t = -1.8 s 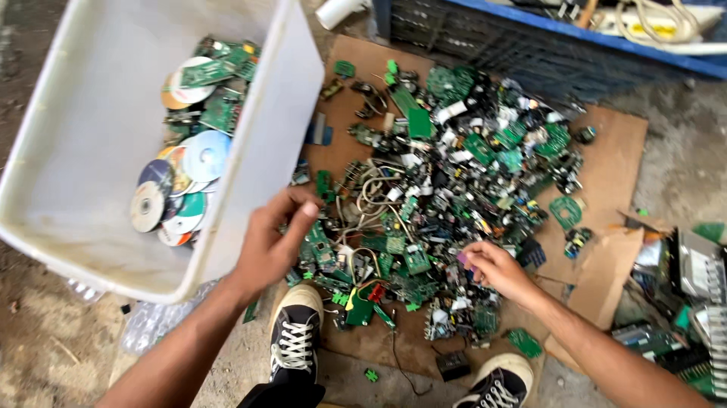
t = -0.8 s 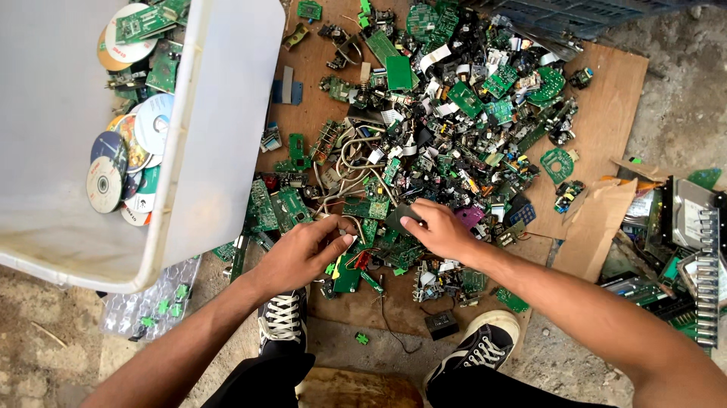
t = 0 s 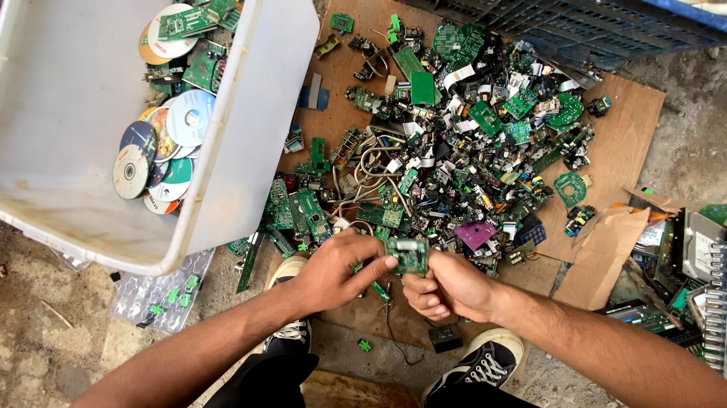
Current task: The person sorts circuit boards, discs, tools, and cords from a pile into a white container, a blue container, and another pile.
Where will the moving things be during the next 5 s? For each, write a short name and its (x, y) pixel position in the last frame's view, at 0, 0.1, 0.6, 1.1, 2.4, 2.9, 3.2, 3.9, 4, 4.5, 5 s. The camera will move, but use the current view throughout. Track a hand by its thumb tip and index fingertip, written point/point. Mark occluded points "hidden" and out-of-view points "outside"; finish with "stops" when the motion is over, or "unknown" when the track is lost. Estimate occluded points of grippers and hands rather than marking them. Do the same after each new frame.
small square green circuit board: (407, 254) (395, 241) (267, 97) (154, 26) (185, 57) stops
flat black battery: hidden hidden hidden hidden (511, 249) (431, 282) (423, 272) (519, 95) (572, 9) hidden hidden
left hand: (396, 261)/(385, 269) (386, 248)/(373, 265) (233, 115)/(244, 145) (159, 21)/(181, 50) (372, 227)/(379, 208) (422, 280)/(425, 269) (413, 269)/(410, 274) (407, 250)/(412, 253) (409, 268)/(411, 271) (410, 279)/(411, 281) (400, 282)/(400, 285)
right hand: (410, 247)/(426, 285) (415, 235)/(418, 286) (504, 197)/(496, 199) (524, 223)/(534, 207) (525, 239)/(520, 244) (436, 279)/(444, 301) (456, 253)/(426, 297) (540, 113)/(518, 139) (589, 38)/(560, 55) (607, 37)/(601, 14) (495, 258)/(491, 255)

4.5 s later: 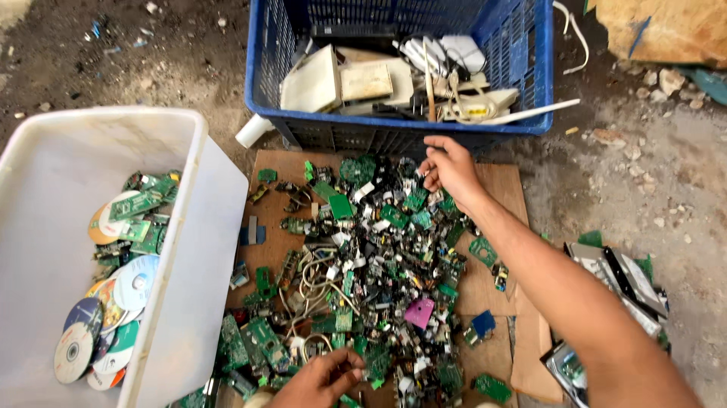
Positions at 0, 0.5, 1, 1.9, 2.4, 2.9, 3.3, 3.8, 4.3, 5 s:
purple circuit board: (419, 313) (419, 313) (416, 309) (322, 314) (109, 228) (139, 221) hidden hidden hidden hidden
large square green circuit board with black chip: (233, 342) (233, 342) (233, 342) (233, 342) (233, 342) (233, 342) hidden hidden hidden (328, 332)
left hand: (360, 368)/(363, 371) (353, 375)/(355, 378) (353, 375)/(354, 378) (312, 345)/(317, 338) (112, 238)/(125, 243) (117, 237)/(129, 234) (205, 308)/(214, 295) (227, 314)/(233, 304) (197, 321)/(208, 310) (272, 339)/(280, 362)
right hand: (429, 154)/(423, 141) (441, 326)/(438, 325) (425, 319)/(421, 312) (399, 335)/(386, 335) (426, 330)/(419, 327) unknown

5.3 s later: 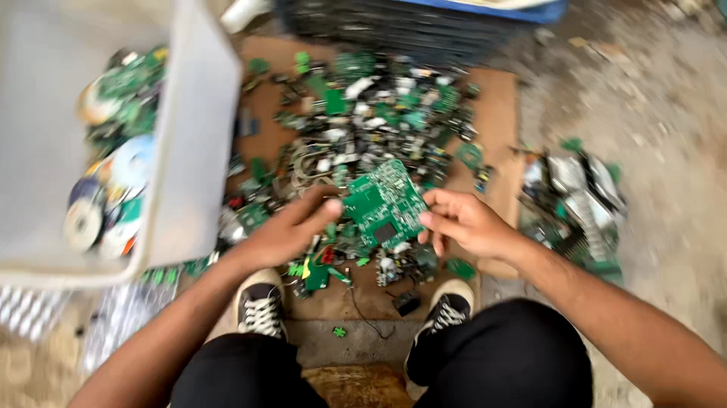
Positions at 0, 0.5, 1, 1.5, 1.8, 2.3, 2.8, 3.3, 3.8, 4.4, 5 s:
large square green circuit board with black chip: (386, 204) (575, 228) (591, 219) stops
long narrow green circuit board: (209, 281) (209, 281) (209, 281) (209, 281) (209, 281) (215, 282) (306, 297) (317, 296) (398, 266) (625, 227) (607, 224)
left hand: (338, 207)/(340, 199) (269, 196)/(276, 201) (276, 217)/(280, 217) (197, 299)/(210, 286) (203, 304)/(200, 300) (211, 304)/(207, 313) (256, 294)/(263, 304) (276, 292)/(269, 301) (305, 249)/(310, 317) (202, 240)/(226, 282) (231, 238)/(248, 271)
right hand: (426, 219)/(421, 217) (584, 258)/(578, 248) (605, 247)/(620, 242) (566, 230)/(558, 217) (496, 258)/(476, 226) (405, 312)/(397, 286) (366, 310)/(352, 271) (368, 314)/(374, 288) (427, 284)/(450, 289) (633, 253)/(617, 256) (636, 256)/(613, 269)

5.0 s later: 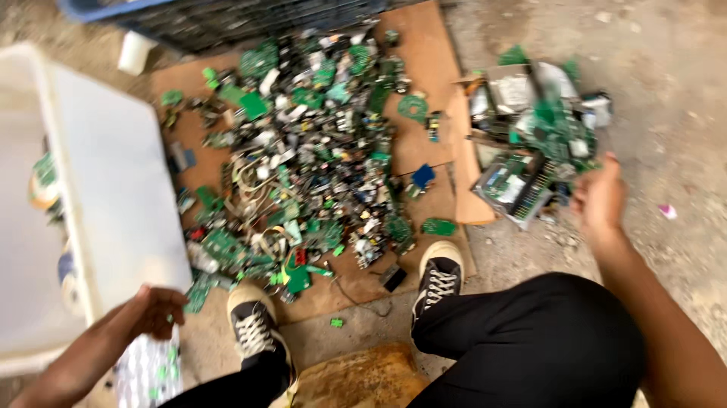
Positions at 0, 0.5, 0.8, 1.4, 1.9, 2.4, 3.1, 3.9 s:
green circuit board with blue connectors: (198, 295) (198, 295) (198, 295) (198, 299) (198, 307) (233, 312) (445, 178) (561, 119)
left hand: (147, 287)/(189, 308) (161, 306)/(188, 317) (187, 331)/(186, 327) (207, 303)/(187, 313) (186, 315)/(185, 328) (208, 326)/(205, 329) (324, 212)/(334, 220) (280, 236)/(294, 245)
right hand: (606, 156)/(584, 178) (509, 160)/(516, 181) (461, 212)/(450, 201) (373, 310)/(367, 285) (362, 302)/(356, 280) (368, 293)/(365, 275) (480, 185)/(471, 187) (585, 145)/(575, 142)

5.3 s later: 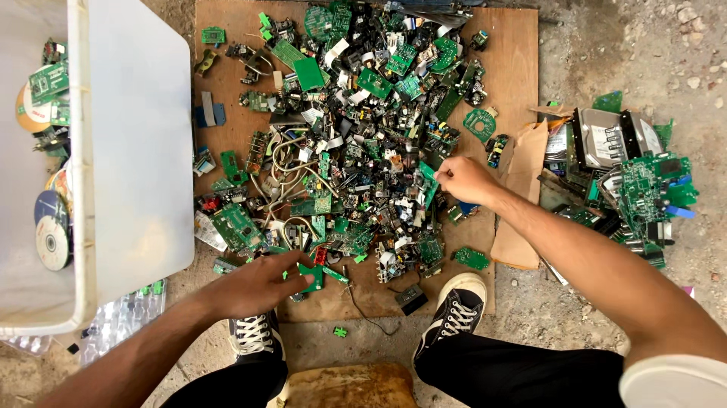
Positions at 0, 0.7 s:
small teal-green circuit board: (429, 181) (370, 259)
left hand: (311, 275)/(313, 268) (352, 275)/(358, 264)
right hand: (438, 177)/(439, 184) (396, 262)/(381, 273)

